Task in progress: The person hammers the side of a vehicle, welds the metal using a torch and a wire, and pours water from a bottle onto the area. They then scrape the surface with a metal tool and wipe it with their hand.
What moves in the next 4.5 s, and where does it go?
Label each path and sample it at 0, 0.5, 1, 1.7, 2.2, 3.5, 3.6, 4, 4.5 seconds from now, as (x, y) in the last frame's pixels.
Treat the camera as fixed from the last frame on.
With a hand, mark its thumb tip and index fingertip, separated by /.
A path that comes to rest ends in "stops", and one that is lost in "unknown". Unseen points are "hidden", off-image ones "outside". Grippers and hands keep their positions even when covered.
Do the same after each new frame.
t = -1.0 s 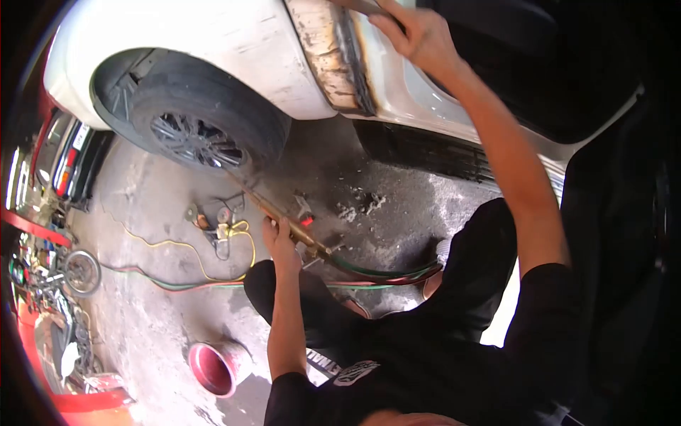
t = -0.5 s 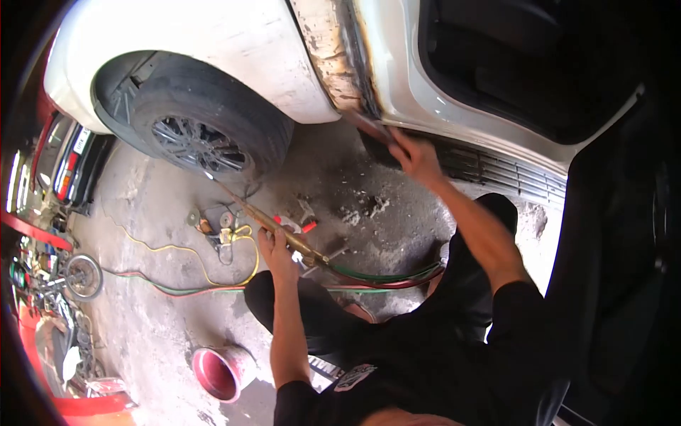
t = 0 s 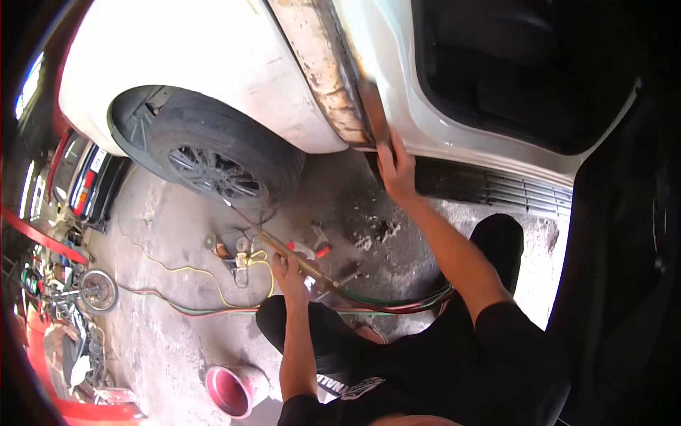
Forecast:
brass welding torch: (289, 255) (295, 255) (293, 255) (293, 260) (288, 251) (293, 257) (292, 255) (298, 253) (309, 258)
flat rusty metal scraping tool: (376, 117) (376, 108) (391, 125) (395, 92) (379, 128) (398, 251) (394, 251) (386, 247) (374, 254)
left hand: (293, 253)/(287, 245) (291, 249)/(285, 243) (294, 251)/(288, 243) (294, 258)/(288, 249) (294, 252)/(286, 244) (298, 257)/(289, 249) (299, 259)/(291, 249) (310, 257)/(302, 249) (311, 255)/(306, 249)
right hand: (382, 143)/(386, 124) (379, 117)/(378, 96) (417, 130)/(409, 107) (416, 123)/(413, 100) (394, 151)/(399, 128) (402, 262)/(397, 251) (403, 262)/(396, 252) (395, 262)/(388, 257) (387, 278)/(381, 267)

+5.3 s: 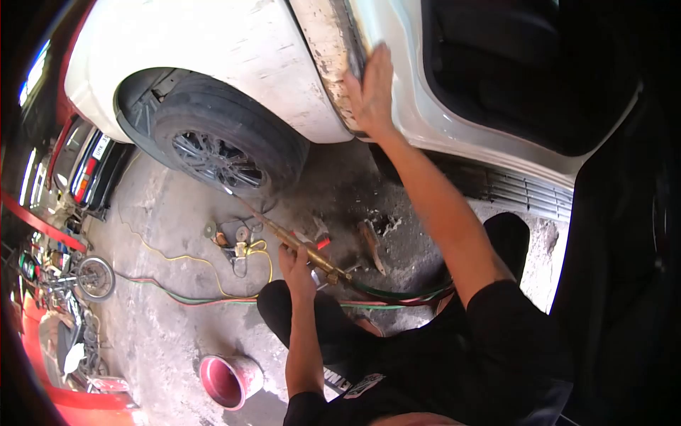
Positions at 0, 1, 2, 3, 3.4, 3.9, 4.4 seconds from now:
brass welding torch: (298, 245) (296, 247) (315, 237) (358, 198) (374, 189) (345, 221) (339, 237)
left hand: (300, 243)/(295, 236) (301, 247)/(295, 239) (311, 234)/(316, 229) (323, 255)/(321, 260) (338, 255)/(333, 253) (347, 239)/(345, 237) (353, 211)/(357, 206)
right hand: (347, 74)/(376, 47) (375, 146)/(395, 120) (373, 291)/(362, 265) (397, 230)/(380, 211) (396, 218)/(385, 200) (383, 266)/(375, 244) (391, 289)/(377, 248)

